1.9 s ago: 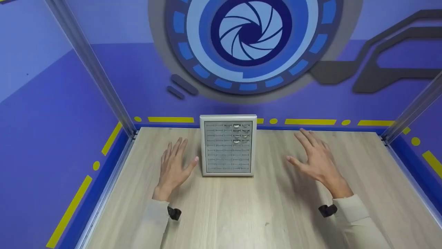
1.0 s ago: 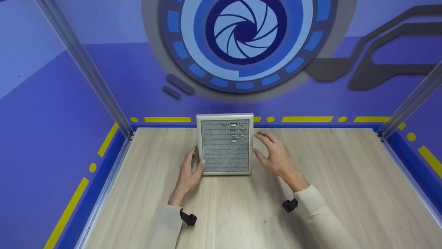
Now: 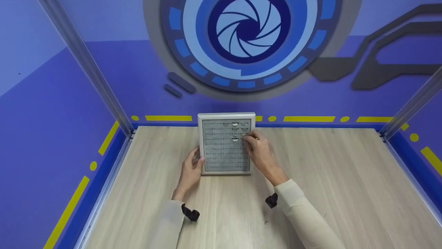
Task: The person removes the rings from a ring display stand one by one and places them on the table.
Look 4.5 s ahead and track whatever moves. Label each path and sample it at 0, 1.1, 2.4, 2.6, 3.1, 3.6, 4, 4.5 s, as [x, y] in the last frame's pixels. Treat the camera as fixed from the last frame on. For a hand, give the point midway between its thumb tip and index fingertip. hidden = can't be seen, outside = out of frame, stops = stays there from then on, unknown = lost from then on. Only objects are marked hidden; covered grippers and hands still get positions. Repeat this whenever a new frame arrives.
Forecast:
thin silver ring: [244, 139] [248, 141] [263, 160] [263, 161] [264, 167] stops
right hand: [246, 142] [251, 145] [267, 161] [267, 162] [268, 167] [270, 170] [270, 170] [267, 165]

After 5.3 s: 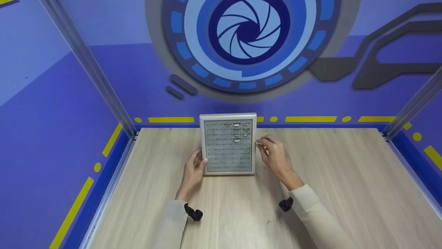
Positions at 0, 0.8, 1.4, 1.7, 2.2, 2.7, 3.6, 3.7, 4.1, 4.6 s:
gold ring: [246, 136] [246, 136] [246, 135] [245, 135] [246, 135] [249, 137] [265, 149] [266, 150] [272, 157] [272, 165]
right hand: [259, 146] [251, 139] [248, 137] [248, 137] [249, 137] [253, 140] [269, 152] [270, 154] [276, 160] [277, 167]

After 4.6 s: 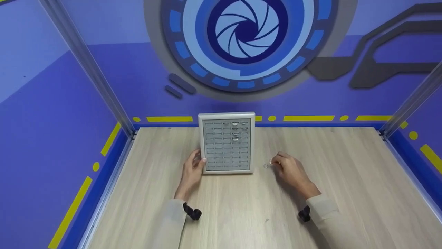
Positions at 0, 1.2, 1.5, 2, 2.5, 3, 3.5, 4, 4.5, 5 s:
dark metal ring: [244, 129] [244, 129] [244, 129] [244, 129] [244, 128] [245, 129] [247, 130] [255, 134] [269, 145] [278, 155]
left hand: [206, 155] [207, 164] stops
right hand: [276, 166] [275, 166] [264, 147] [248, 133] [247, 131] [248, 132] [251, 134] [259, 139] [272, 150] [281, 159]

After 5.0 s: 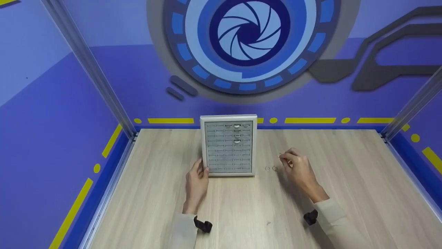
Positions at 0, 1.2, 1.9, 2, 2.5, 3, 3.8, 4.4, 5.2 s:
dark metal ring: [280, 157] [282, 169] [281, 168] [281, 168] [281, 168] [281, 169] [281, 169] hidden hidden
right hand: [283, 161] [285, 172] [284, 172] [284, 172] [284, 172] [281, 159] [264, 135] [250, 129] [248, 128]

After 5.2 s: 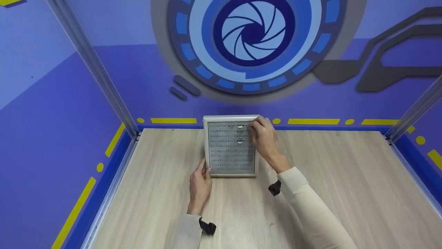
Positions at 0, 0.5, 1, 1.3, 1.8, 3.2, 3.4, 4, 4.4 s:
small shiny silver ring: [249, 127] [249, 126] [248, 126] [249, 127] [251, 129] [264, 151] [266, 155] [268, 167] [269, 171]
right hand: [251, 129] [251, 129] [251, 129] [251, 129] [253, 133] [269, 156] [270, 160] [272, 170] [273, 176]

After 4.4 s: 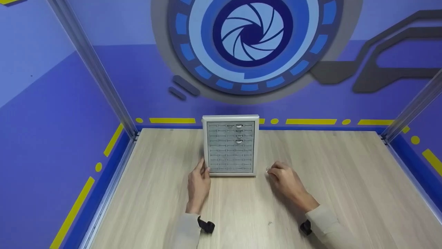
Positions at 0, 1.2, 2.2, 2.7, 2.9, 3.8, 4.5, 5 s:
right hand: [271, 175] [272, 179] [267, 168] [255, 155] [252, 153] [242, 145] stops

